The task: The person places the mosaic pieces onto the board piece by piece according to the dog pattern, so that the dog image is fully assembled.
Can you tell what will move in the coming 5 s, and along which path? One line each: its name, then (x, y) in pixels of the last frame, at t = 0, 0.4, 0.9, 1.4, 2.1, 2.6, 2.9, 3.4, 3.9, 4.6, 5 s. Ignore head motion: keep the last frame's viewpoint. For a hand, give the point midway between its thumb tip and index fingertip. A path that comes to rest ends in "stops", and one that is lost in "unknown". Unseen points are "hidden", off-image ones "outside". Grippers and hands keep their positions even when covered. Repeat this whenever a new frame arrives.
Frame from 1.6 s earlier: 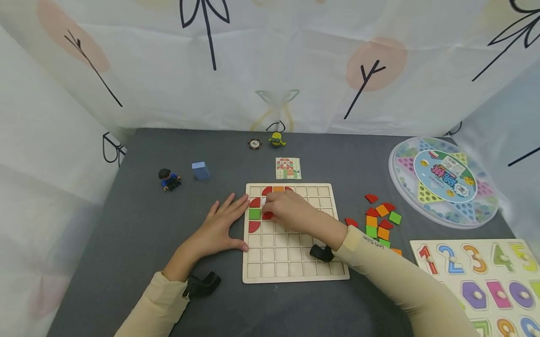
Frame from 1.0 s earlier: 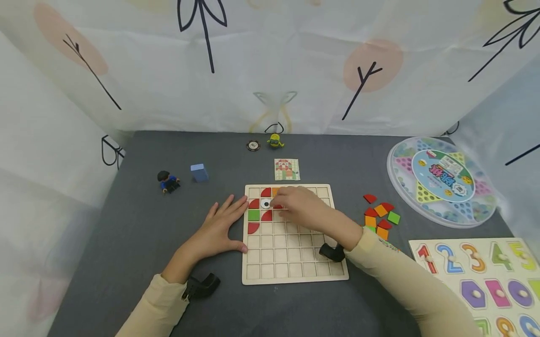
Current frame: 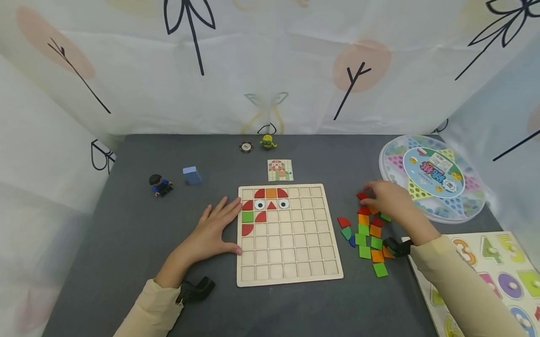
red quarter-circle tile: (362, 197) (362, 196) (354, 197) (345, 196) (261, 227) stops
right hand: (359, 199) (358, 199) (349, 198) (341, 200) (258, 229) (259, 229) (294, 217) (365, 208) (359, 212) (352, 210) (349, 210)

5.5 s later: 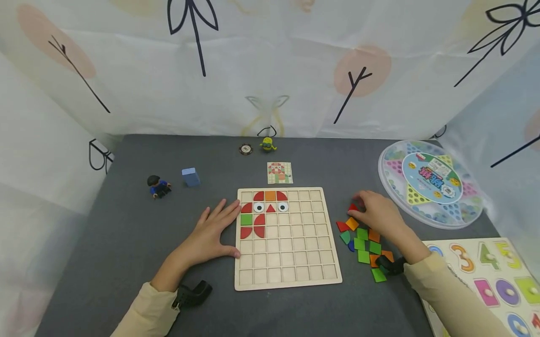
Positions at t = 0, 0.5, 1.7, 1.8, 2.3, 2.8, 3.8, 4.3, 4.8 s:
red quarter-circle tile: (354, 209) (328, 205) (283, 219) stops
red quarter-circle tile: (343, 227) (343, 227) (343, 227) (343, 227) (343, 225) (341, 224) (317, 221) (285, 230) (284, 230)
right hand: (347, 209) (319, 209) (312, 212) (325, 216) (333, 226) (333, 224) (309, 226) (280, 232) (283, 229)

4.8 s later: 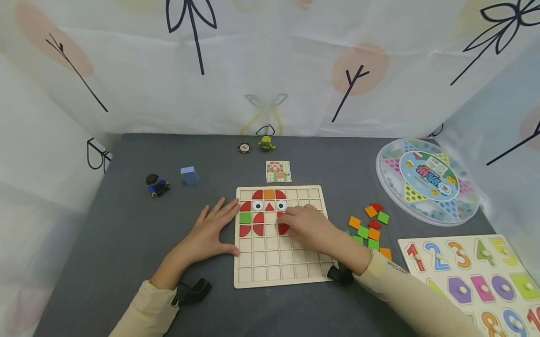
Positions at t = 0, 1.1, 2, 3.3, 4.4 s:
orange square tile: (354, 222) (335, 216) (269, 229) stops
green square tile: (358, 241) (358, 241) (358, 241) (358, 241) (272, 242)
right hand: (282, 228) (326, 220) (263, 232) (349, 243) (266, 245)

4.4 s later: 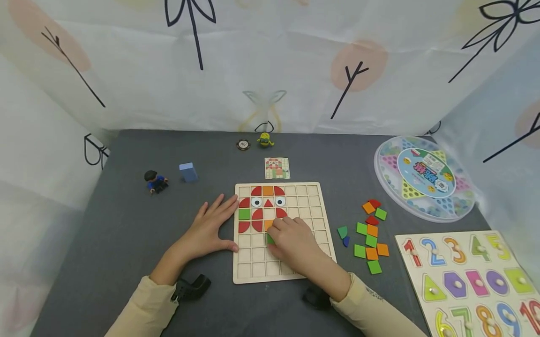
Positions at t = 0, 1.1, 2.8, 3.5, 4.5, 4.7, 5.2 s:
green square tile: (362, 228) hidden (273, 252) stops
green square tile: (359, 251) (359, 251) (359, 251) hidden (307, 256) (277, 272) (273, 268)
right hand: (265, 241) (326, 237) (266, 256) (313, 241) (303, 260) (275, 272) (267, 275)

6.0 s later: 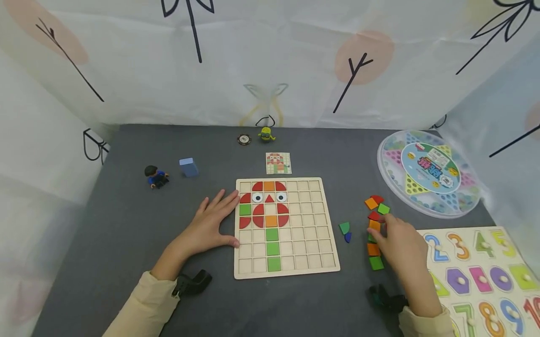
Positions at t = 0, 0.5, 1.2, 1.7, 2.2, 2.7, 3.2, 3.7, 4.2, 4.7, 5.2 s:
orange square tile: (374, 226) (372, 224) (288, 234) stops
orange square tile: (386, 246) (386, 246) (386, 246) (386, 246) (386, 246) (381, 235) (291, 246) (285, 249) stops
orange square tile: (373, 250) (373, 250) (373, 250) (373, 250) (373, 250) (373, 250) (373, 250) (373, 250) (373, 248) (367, 244) (303, 233)
right hand: (370, 229) (368, 226) (283, 237) (296, 233) (380, 244) (371, 238) (285, 248) (277, 252) (362, 248) (360, 244) (298, 236)

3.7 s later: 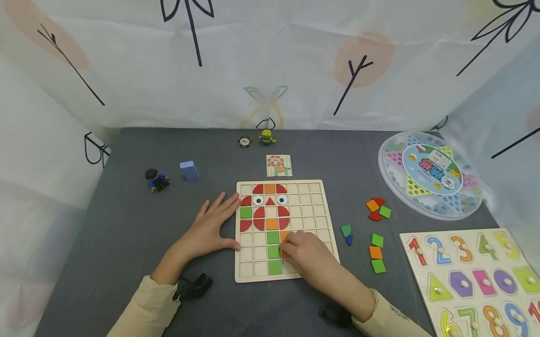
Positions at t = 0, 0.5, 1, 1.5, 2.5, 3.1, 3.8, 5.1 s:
orange square tile: (375, 253) (375, 251) (369, 247) (304, 236) (298, 237) stops
orange square tile: (372, 205) (372, 205) (372, 205) (372, 205) (373, 206) (367, 211) (301, 251) (300, 250)
right hand: (277, 255) (364, 251) (362, 247) (299, 239) (368, 209) (359, 210) (294, 255) (335, 233)

